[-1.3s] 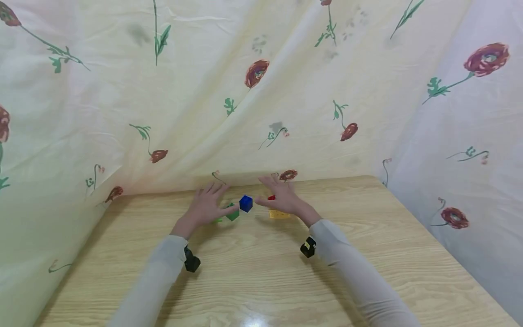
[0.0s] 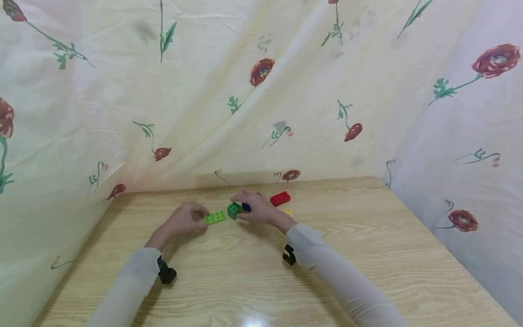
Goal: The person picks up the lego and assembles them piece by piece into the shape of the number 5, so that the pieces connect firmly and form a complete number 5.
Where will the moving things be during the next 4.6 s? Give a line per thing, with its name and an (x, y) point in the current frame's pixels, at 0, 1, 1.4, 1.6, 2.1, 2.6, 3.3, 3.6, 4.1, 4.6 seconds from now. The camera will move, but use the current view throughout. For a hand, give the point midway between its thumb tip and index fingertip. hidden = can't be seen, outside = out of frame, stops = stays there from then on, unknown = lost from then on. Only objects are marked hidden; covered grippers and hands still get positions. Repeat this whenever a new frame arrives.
lime green flat lego plate: (216, 217) (234, 230) (240, 230) stops
green square lego brick: (234, 211) (234, 211) (235, 212) (236, 211) (239, 202) (245, 203) (248, 214) (247, 217) (246, 221) (246, 222)
left hand: (217, 221) (234, 232) (241, 232) (242, 232) stops
right hand: (242, 209) (245, 210) (244, 210) (244, 209) (248, 200) (255, 201) (257, 210) (256, 213) (256, 217) (255, 220)

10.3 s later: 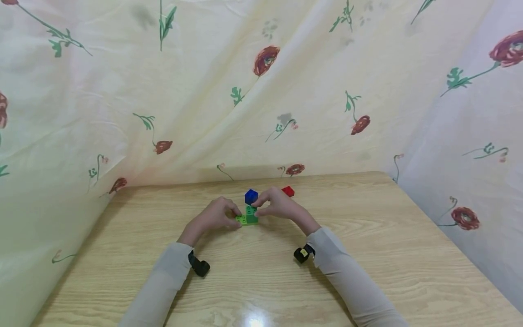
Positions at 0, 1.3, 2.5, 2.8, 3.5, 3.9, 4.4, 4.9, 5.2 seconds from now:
right hand: (261, 211) (261, 212) (262, 212) (262, 212) (279, 188) (294, 184) (297, 189) stops

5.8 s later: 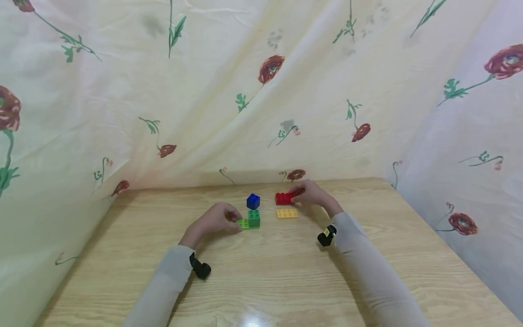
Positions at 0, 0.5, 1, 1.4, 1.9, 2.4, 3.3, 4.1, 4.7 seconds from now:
red long lego brick: (285, 198) (278, 194) (262, 192) (254, 199) (250, 208) stops
right hand: (299, 197) (292, 194) (277, 193) (267, 200) (264, 207) (263, 209) stops

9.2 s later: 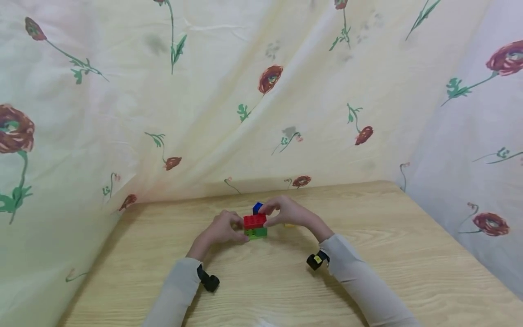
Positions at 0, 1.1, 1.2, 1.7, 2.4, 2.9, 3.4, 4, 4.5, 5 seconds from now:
blue square lego brick: (257, 208) (257, 208) (259, 208) (262, 208) (255, 199) (251, 205) (247, 211) stops
right hand: (270, 220) (268, 206) (269, 207) (272, 206) (266, 196) (261, 203) (257, 208) stops

